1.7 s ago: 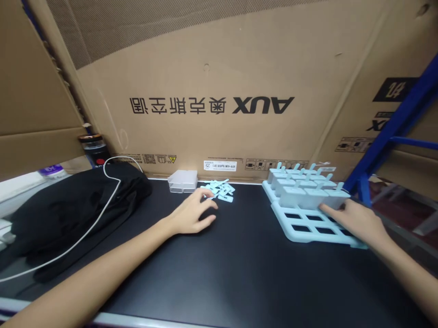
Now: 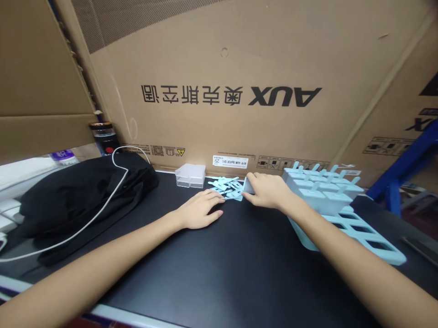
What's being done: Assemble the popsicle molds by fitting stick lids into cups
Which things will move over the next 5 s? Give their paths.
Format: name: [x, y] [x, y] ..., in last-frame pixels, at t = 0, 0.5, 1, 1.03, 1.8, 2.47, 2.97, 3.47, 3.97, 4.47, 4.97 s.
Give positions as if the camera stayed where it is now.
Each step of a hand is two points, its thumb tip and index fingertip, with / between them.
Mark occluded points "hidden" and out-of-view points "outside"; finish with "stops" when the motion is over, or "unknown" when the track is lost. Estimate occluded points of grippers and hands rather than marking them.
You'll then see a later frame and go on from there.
translucent popsicle cup: [250, 187] [241, 190] [236, 174] [233, 172] [185, 164] stops
left hand: [223, 213]/[227, 203] [222, 213]/[227, 207] [194, 178]/[194, 166] [192, 178]/[191, 164] [191, 186]/[179, 157] [191, 187]/[178, 156] [186, 175]/[180, 157] [183, 171]/[182, 159] [183, 171]/[182, 163] [184, 173]/[180, 163] [187, 186]/[179, 163]
right hand: [244, 192]/[250, 184] [235, 194]/[243, 179] [232, 179]/[234, 171] [229, 177]/[231, 168] [195, 163]/[186, 159] [184, 165]/[186, 164] [188, 164]/[190, 166] [202, 174]/[201, 173] [201, 180]/[201, 172] [209, 175]/[209, 160] [324, 194]/[331, 199]

